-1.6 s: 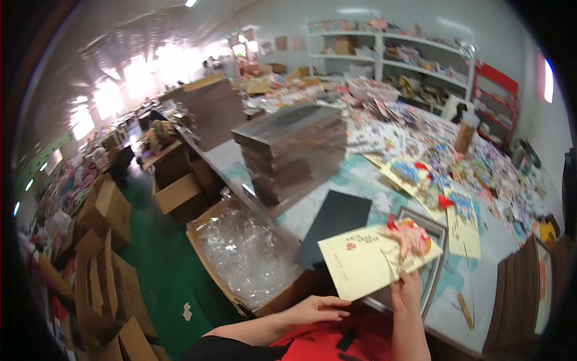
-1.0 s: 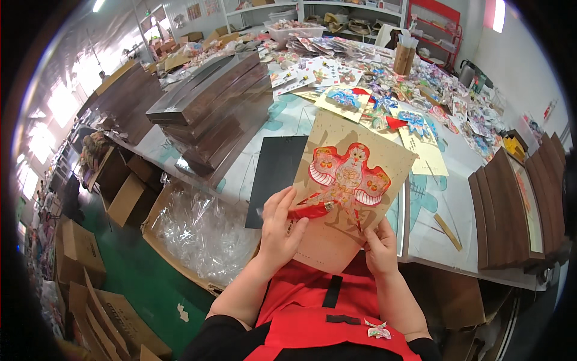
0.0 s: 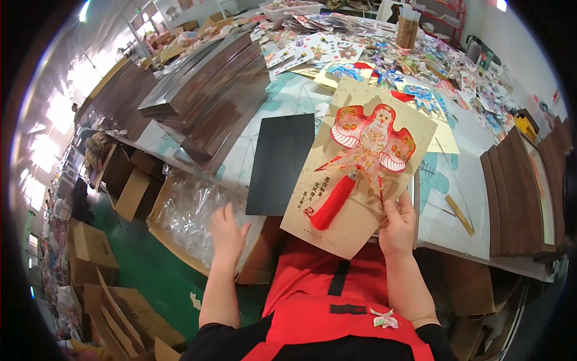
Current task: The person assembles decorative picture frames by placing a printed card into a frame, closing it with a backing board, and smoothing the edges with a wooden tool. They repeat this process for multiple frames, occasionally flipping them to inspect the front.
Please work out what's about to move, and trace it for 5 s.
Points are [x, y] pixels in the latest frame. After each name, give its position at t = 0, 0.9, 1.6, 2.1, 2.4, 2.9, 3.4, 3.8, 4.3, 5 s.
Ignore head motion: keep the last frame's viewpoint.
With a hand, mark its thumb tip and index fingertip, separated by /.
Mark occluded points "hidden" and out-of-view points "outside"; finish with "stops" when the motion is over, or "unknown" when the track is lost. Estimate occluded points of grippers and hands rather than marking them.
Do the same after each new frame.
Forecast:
printed card with red kite and tassel: [362, 166] [324, 190] [287, 168] [325, 178] [358, 119] [235, 165] [264, 210] [333, 179] [423, 168] [397, 177]
left hand: [243, 218]/[229, 205] [296, 210]/[297, 190] [242, 180]/[249, 164] [271, 191]/[277, 170] [236, 200]/[204, 166] [242, 218]/[250, 193] [183, 211]/[220, 185] [238, 202]/[266, 185] [292, 190]/[299, 181] [318, 188]/[318, 176]
right hand: [388, 198]/[389, 178] [337, 207]/[350, 198] [343, 266]/[346, 263] [366, 234]/[364, 209] [372, 214]/[374, 182] [325, 202]/[334, 154] [331, 219]/[323, 213] [385, 207]/[381, 200] [461, 186]/[457, 175] [424, 185]/[420, 180]

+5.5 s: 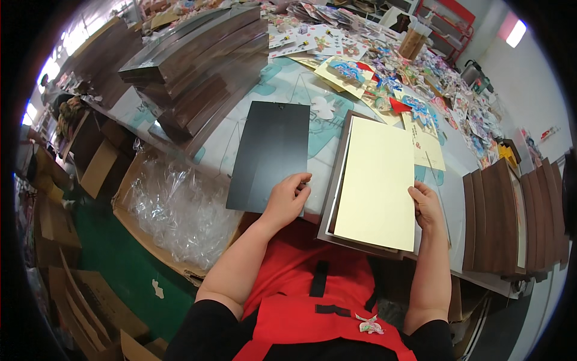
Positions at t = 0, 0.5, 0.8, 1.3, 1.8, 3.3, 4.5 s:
brown wooden picture frame: [368, 184] [368, 184] [368, 184] [368, 184] [394, 184] [372, 188] [379, 183]
black backing board: [270, 156] [270, 156] [270, 156] [270, 156] [270, 156] [275, 155] [373, 184]
left hand: [308, 189]/[308, 176] [308, 190]/[309, 177] [308, 190]/[309, 177] [308, 191]/[309, 178] [328, 225]/[332, 201] [236, 191]/[239, 185] [333, 239]/[327, 202]
right hand: [408, 187]/[406, 183] [407, 186]/[403, 183] [407, 187]/[403, 183] [404, 188]/[402, 181] [397, 197]/[406, 183] [407, 228]/[412, 215] [400, 216]/[408, 193]

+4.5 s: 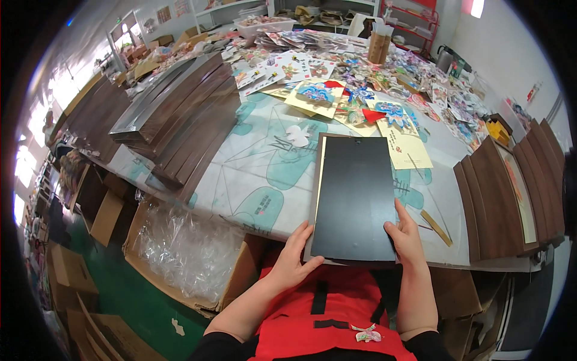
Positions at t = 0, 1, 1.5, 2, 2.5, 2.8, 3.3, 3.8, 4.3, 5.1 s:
flat wooden tool: [436, 227] [436, 227] [436, 227] [434, 193] [358, 140] [354, 139] [351, 143] [326, 156] [327, 157] [321, 221]
left hand: [322, 259]/[311, 225] [317, 253]/[312, 226] [363, 240]/[373, 215] [365, 244]/[367, 223] [366, 243]/[367, 225] [367, 242]/[367, 225] [366, 243]/[367, 225] [367, 241]/[367, 223] [366, 240]/[367, 221] [350, 269]/[351, 247]
right hand: [386, 225]/[392, 200] [375, 252]/[383, 230] [417, 225]/[420, 216] [430, 204]/[430, 194] [359, 145]/[353, 138] [357, 146]/[351, 139] [356, 154]/[350, 145] [337, 166]/[327, 156] [339, 166]/[330, 156] [344, 229]/[327, 221]

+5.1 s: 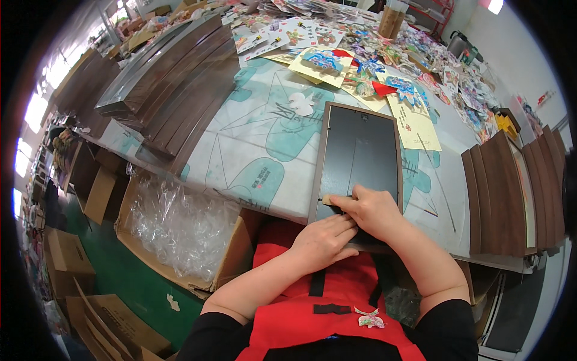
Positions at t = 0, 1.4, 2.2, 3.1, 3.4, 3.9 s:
flat wooden tool: [330, 201] [386, 147] [402, 193] [394, 239] [393, 240] [403, 217]
left hand: [353, 252]/[356, 228] [366, 249]/[372, 227] [365, 250]/[371, 228] [375, 250]/[383, 226] [375, 251]/[382, 226] [363, 236]/[371, 206]
right hand: [349, 208]/[332, 199] [388, 160]/[388, 150] [401, 210]/[402, 198] [396, 241]/[404, 239] [395, 242]/[403, 240] [408, 218]/[410, 220]

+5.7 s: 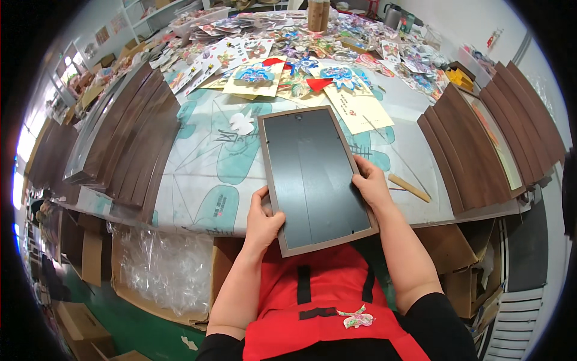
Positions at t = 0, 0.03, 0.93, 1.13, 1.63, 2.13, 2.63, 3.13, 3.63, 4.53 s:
brown wooden picture frame: [315, 178] [315, 177] [313, 195] [313, 195] [312, 194] [311, 192] [315, 185] [305, 183] [297, 198] [324, 149]
black backing board: [315, 178] [315, 177] [313, 195] [313, 195] [312, 194] [311, 192] [315, 185] [308, 181] [297, 198] hidden
left hand: [280, 213]/[269, 188] [280, 213]/[269, 188] [260, 162]/[250, 145] [261, 161]/[253, 147] [258, 162]/[256, 148] [260, 161]/[260, 160] [229, 195]/[225, 194] [227, 205]/[214, 194] [224, 208]/[210, 197] [314, 190]/[297, 169]
right hand: [354, 176]/[351, 156] [354, 177]/[351, 156] [355, 192]/[351, 175] [355, 193]/[351, 176] unknown

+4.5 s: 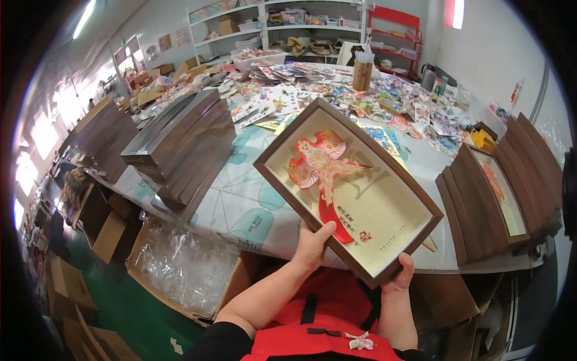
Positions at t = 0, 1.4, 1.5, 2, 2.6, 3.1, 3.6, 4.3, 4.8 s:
printed card with red kite and tassel: [347, 192] [318, 226] [319, 228] [320, 239] [322, 243] [321, 244] [320, 244] [319, 243] hidden
brown wooden picture frame: [347, 191] [318, 227] [319, 229] [320, 240] [321, 243] [320, 244] [319, 244] [319, 243] hidden
flat wooden tool: [430, 244] [430, 244] [430, 244] [430, 244] [413, 234] [378, 207] [333, 210] stops
left hand: [335, 223]/[325, 206] [347, 249]/[343, 212] [358, 277]/[366, 243] [329, 234]/[322, 207] [330, 225]/[327, 205] [327, 222]/[323, 199] unknown
right hand: [405, 255]/[394, 230] [366, 275]/[361, 254] [369, 273]/[364, 253] [372, 264]/[360, 264] [419, 242]/[423, 237] [388, 221]/[382, 207] [353, 224]/[339, 212] stops

